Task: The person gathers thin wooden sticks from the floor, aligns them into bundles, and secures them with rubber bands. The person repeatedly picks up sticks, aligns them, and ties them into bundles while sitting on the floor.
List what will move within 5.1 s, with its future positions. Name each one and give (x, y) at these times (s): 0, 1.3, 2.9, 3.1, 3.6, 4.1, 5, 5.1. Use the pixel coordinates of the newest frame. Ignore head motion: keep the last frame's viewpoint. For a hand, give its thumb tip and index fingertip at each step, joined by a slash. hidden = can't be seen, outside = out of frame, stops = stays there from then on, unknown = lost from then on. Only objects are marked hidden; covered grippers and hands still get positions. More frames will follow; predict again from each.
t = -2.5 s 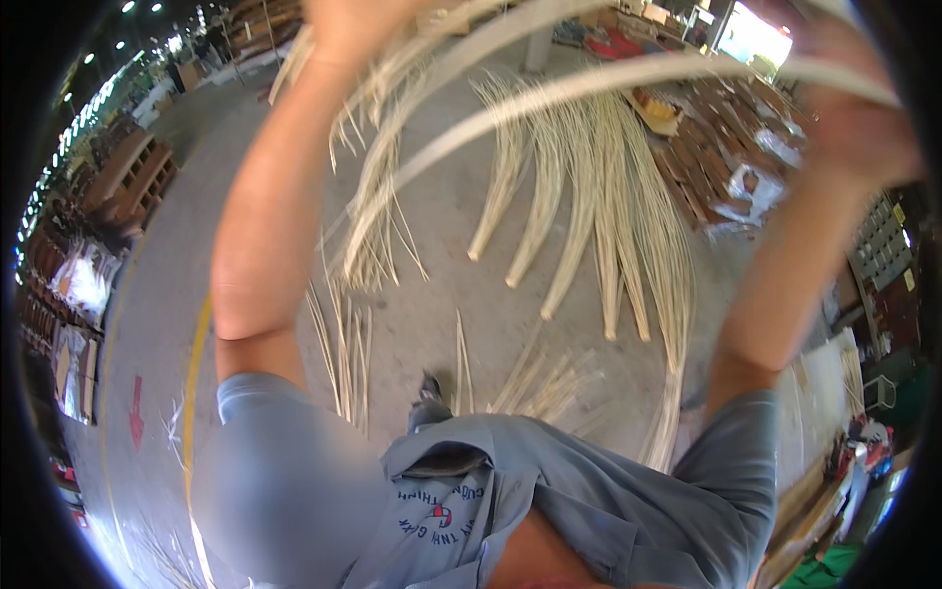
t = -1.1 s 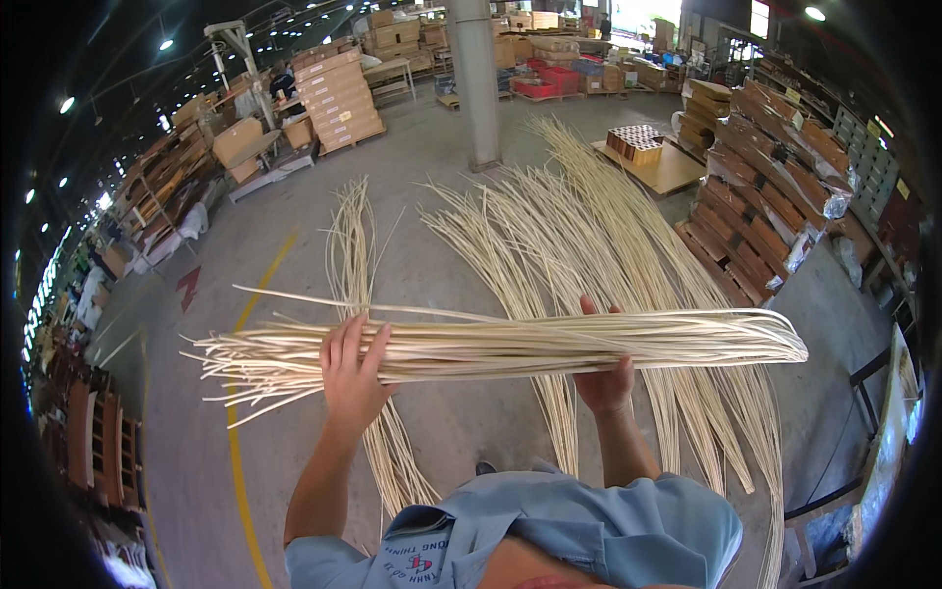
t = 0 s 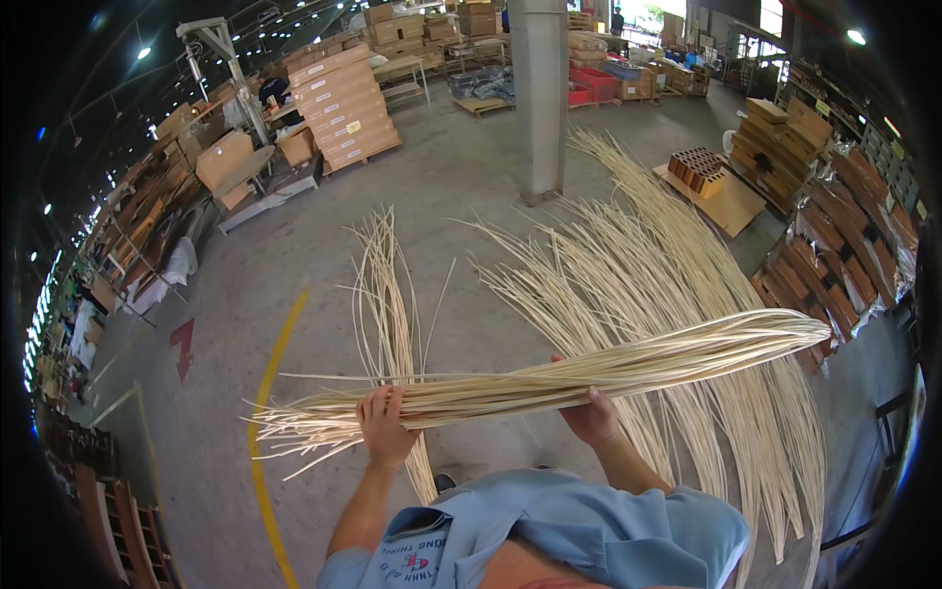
tied bundle of long pale sticks: (508, 390) (385, 367) (457, 452) (500, 443) (579, 449) outside stops
left hand: (422, 420)/(403, 387) (341, 388)/(329, 362) (359, 377)/(378, 361) (435, 392)/(451, 379) (526, 397)/(541, 382) (560, 431)/(571, 412) outside outside
right hand: (592, 389)/(560, 358) (442, 364)/(436, 350) (501, 485)/(498, 469) (533, 488)/(530, 488) (326, 524)/(319, 518) (435, 570)/(427, 563) outside outside

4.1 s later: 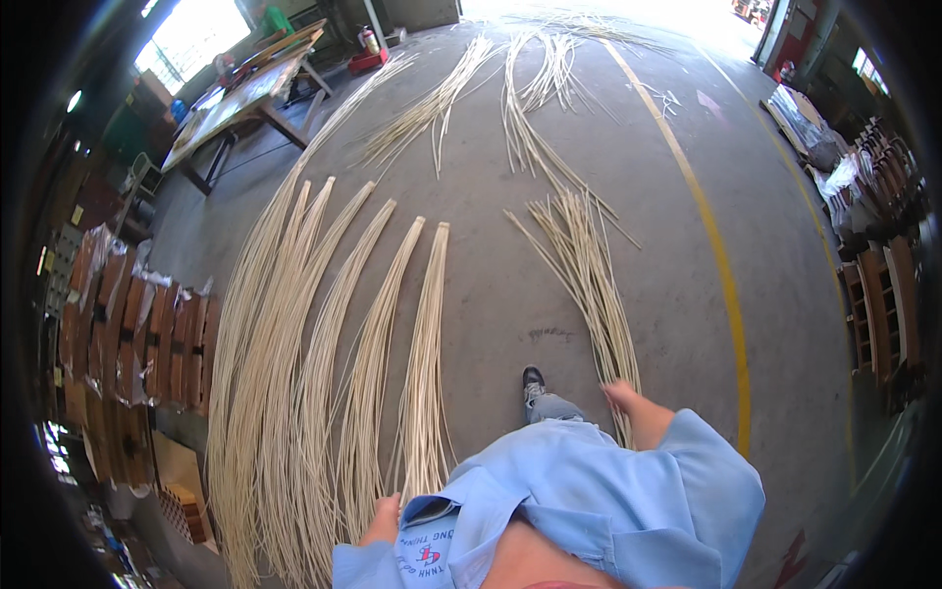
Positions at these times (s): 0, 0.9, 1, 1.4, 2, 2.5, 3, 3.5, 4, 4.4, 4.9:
left hand: (415, 487)/(400, 492) (413, 165)/(412, 171) (416, 132)/(416, 137) (433, 100)/(433, 106) (417, 46)/(417, 48) (418, 28)/(417, 32) (404, 21)/(404, 24) (414, 3)/(414, 5) (430, 9)/(430, 11) (443, 24)/(442, 26) (465, 53)/(463, 56)
right hand: (599, 386)/(604, 394) (567, 229)/(568, 237) (554, 216)/(554, 222) (508, 74)/(511, 80) (499, 74)/(501, 77) (483, 35)/(486, 38) (466, 24)/(467, 26) (459, 20)/(458, 21) (452, 18)/(453, 19) (437, 39)/(436, 43) (488, 63)/(493, 65)

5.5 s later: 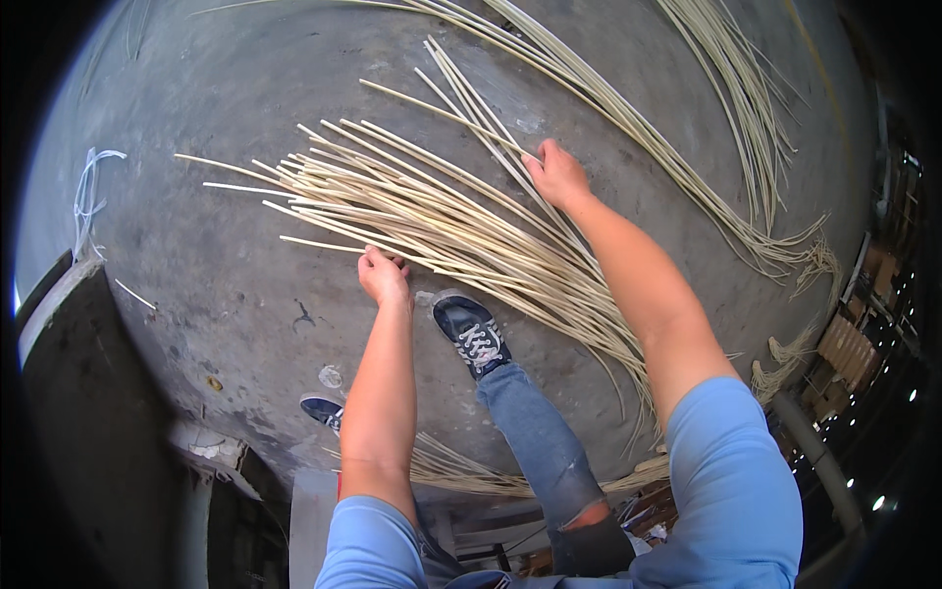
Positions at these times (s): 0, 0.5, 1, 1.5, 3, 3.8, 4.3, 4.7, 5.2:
loose bundle of long pale sticks: (493, 253) (483, 246) (476, 242) (480, 242) (244, 391) (206, 372) (178, 338) (169, 345) (303, 380)
left hand: (369, 240)/(385, 247) (441, 265)/(442, 272) (427, 259)/(431, 276) (328, 243)/(330, 256) (196, 402)/(217, 387) (166, 367)/(186, 350) (146, 322)/(157, 314) (134, 332)/(144, 319) (150, 341)/(168, 321)
right hand: (518, 157)/(536, 157) (490, 236)/(506, 206) (488, 232)/(503, 206) (493, 228)/(508, 207) (266, 437)/(281, 404) (202, 407)/(224, 384) (165, 354)/(183, 342) (152, 362)/(168, 342) (192, 362)/(195, 341)

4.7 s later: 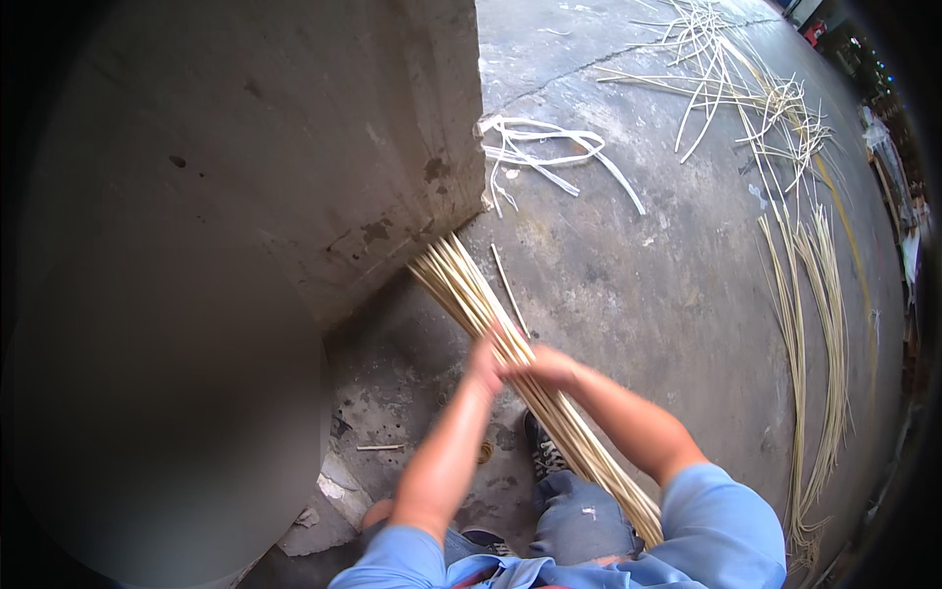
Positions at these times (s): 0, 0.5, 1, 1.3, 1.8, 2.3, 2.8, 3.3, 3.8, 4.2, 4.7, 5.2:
loose bundle of long pale sticks: (542, 390) (656, 513) (695, 534) (666, 517) (648, 521) (646, 493) (631, 481) stops
left hand: (505, 327)/(523, 333) (538, 366)/(552, 369) (640, 422)/(647, 425) (624, 405)/(621, 402) (602, 409)/(597, 405) (600, 422)/(595, 418) (597, 436)/(593, 422) (596, 439)/(600, 429) (591, 439)/(592, 426) (598, 440)/(597, 426) stops
right hand: (511, 382)/(517, 379) (533, 424)/(530, 405) (613, 464)/(605, 436) (590, 453)/(584, 441) (572, 453)/(569, 435) (594, 469)/(604, 443) (617, 445)/(615, 440) (617, 432)/(624, 439) (616, 430)/(604, 438) (629, 412)/(616, 420) (620, 438)/(620, 435) (627, 413)/(613, 420)

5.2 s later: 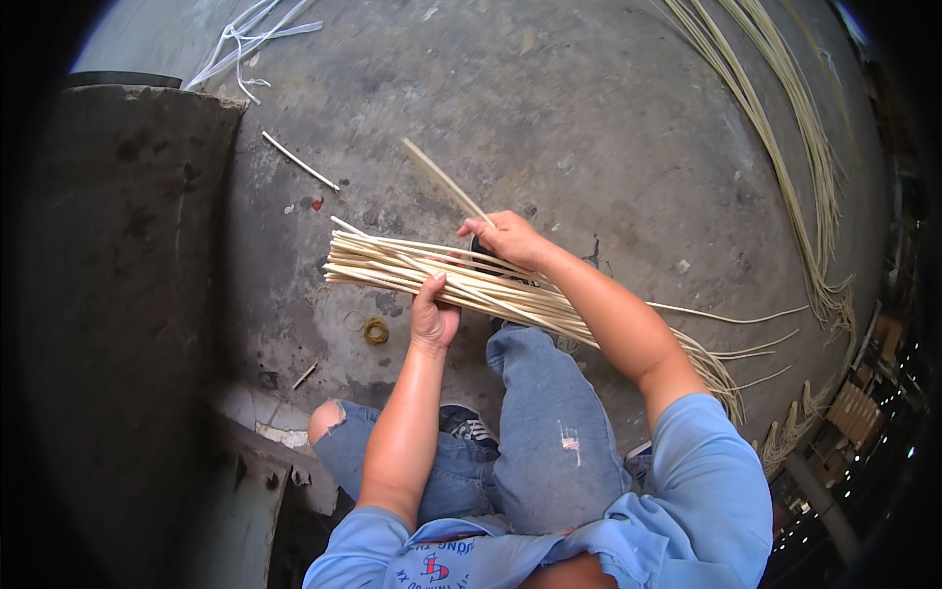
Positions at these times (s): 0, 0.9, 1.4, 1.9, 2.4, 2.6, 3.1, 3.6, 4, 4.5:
right hand: (462, 225)/(459, 239) (468, 279)/(473, 269) (474, 273)/(473, 262) (471, 273)/(471, 266) (471, 278)/(473, 270) (473, 277)/(476, 266) (475, 279)/(480, 272) (489, 258)/(490, 257) (474, 270)/(472, 263) (475, 264)/(472, 256)

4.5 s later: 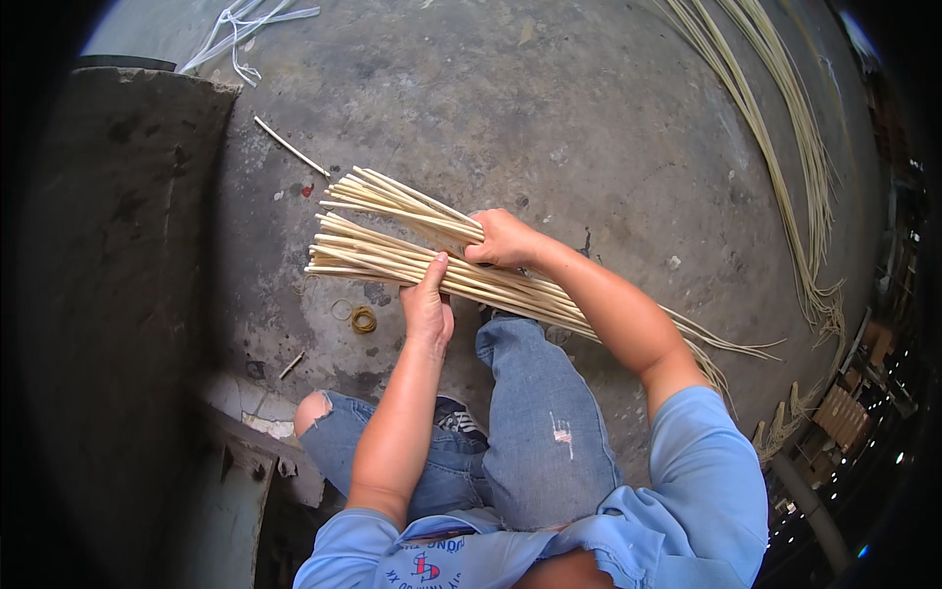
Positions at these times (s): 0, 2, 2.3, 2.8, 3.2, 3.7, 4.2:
right hand: (467, 252)/(464, 244) (477, 250)/(478, 251) (471, 256)/(474, 247) (477, 246)/(478, 238) (465, 282)/(466, 266) (483, 242)/(488, 232) (469, 266)/(467, 252)

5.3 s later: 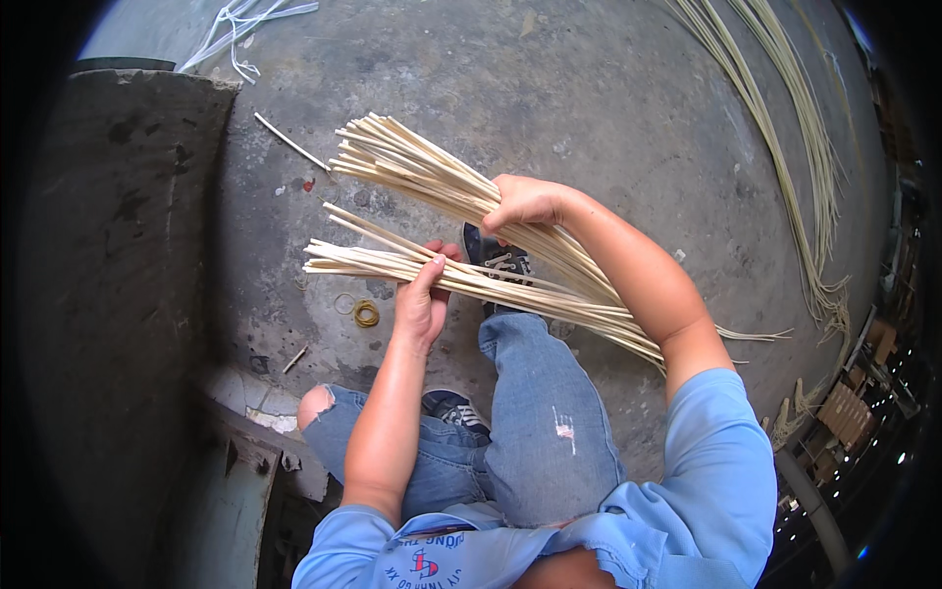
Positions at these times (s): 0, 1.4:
loose bundle of long pale sticks: (530, 280) (560, 274)

